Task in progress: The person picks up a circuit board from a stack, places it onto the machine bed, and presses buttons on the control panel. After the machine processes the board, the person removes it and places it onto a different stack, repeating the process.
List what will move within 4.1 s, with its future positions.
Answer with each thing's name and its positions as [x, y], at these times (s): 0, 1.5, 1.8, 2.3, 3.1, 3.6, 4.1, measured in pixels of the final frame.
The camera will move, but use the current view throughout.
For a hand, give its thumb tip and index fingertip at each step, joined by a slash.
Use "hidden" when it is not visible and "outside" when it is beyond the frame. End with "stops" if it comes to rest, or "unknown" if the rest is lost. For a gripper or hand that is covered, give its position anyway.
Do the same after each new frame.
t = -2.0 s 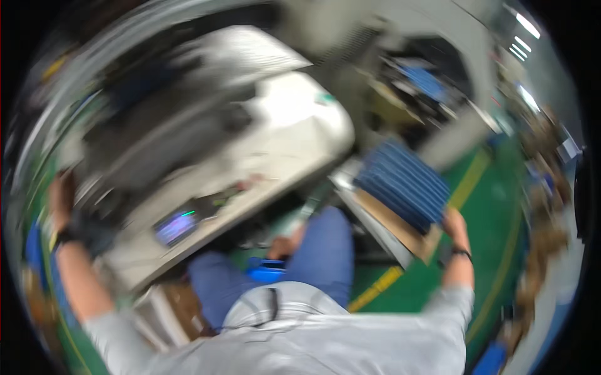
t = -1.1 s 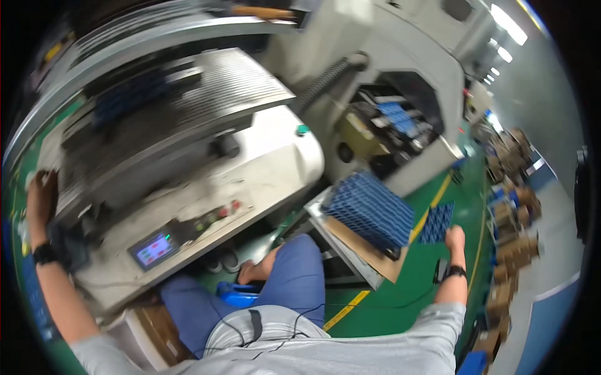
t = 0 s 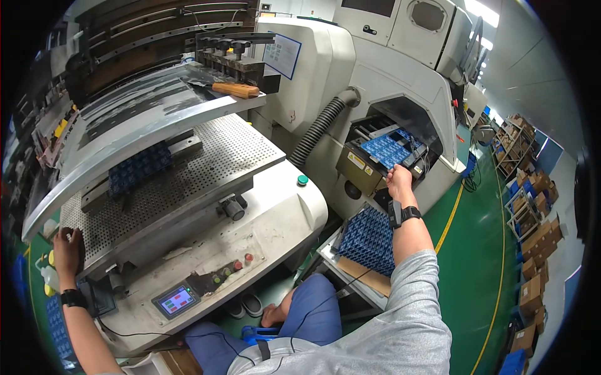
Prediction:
right hand: [395, 164]/[392, 166] [401, 162]/[396, 164] [401, 163]/[395, 164] [325, 222]/[325, 226] [313, 280]/[318, 276] stops

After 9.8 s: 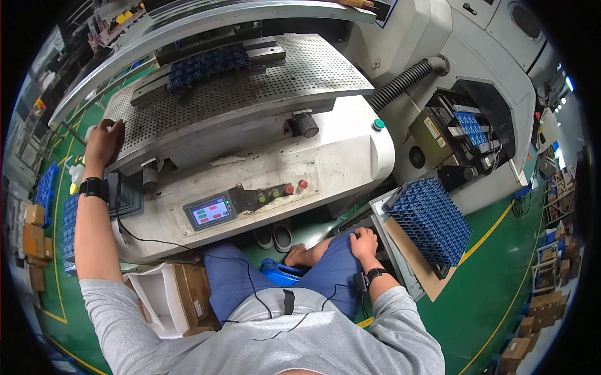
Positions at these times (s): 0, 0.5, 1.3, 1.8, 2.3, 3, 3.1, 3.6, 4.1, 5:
right hand: [351, 236]/[357, 232] [351, 236]/[357, 232] [351, 236]/[357, 232] [351, 236]/[357, 232] [351, 236]/[357, 232] [351, 236]/[357, 232] [351, 236]/[356, 232] [338, 236]/[346, 229] [331, 235]/[339, 232] [327, 243]/[333, 233]

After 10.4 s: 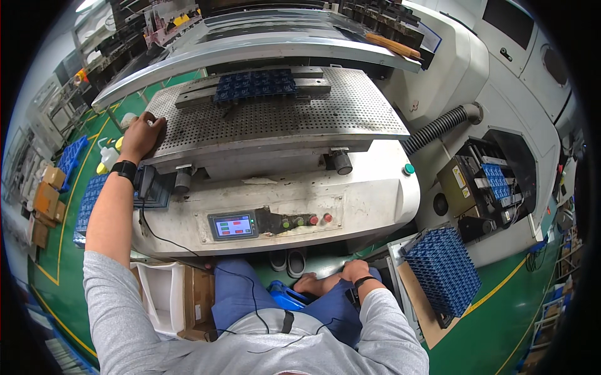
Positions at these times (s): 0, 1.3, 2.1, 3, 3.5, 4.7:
right hand: [340, 274]/[347, 267] [339, 275]/[344, 268] [340, 276]/[343, 269] [338, 274]/[344, 267] [340, 273]/[347, 265] [353, 267]/[365, 268]

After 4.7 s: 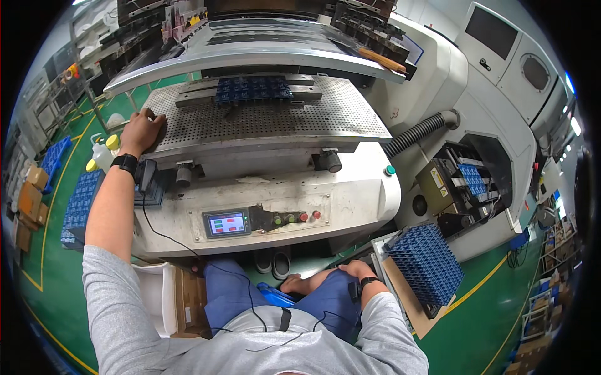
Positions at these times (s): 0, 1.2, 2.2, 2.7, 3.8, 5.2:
right hand: [338, 266]/[350, 266] [325, 263]/[330, 256] [332, 264]/[336, 258] [331, 267]/[338, 256] [318, 260]/[321, 253] [325, 260]/[327, 254]

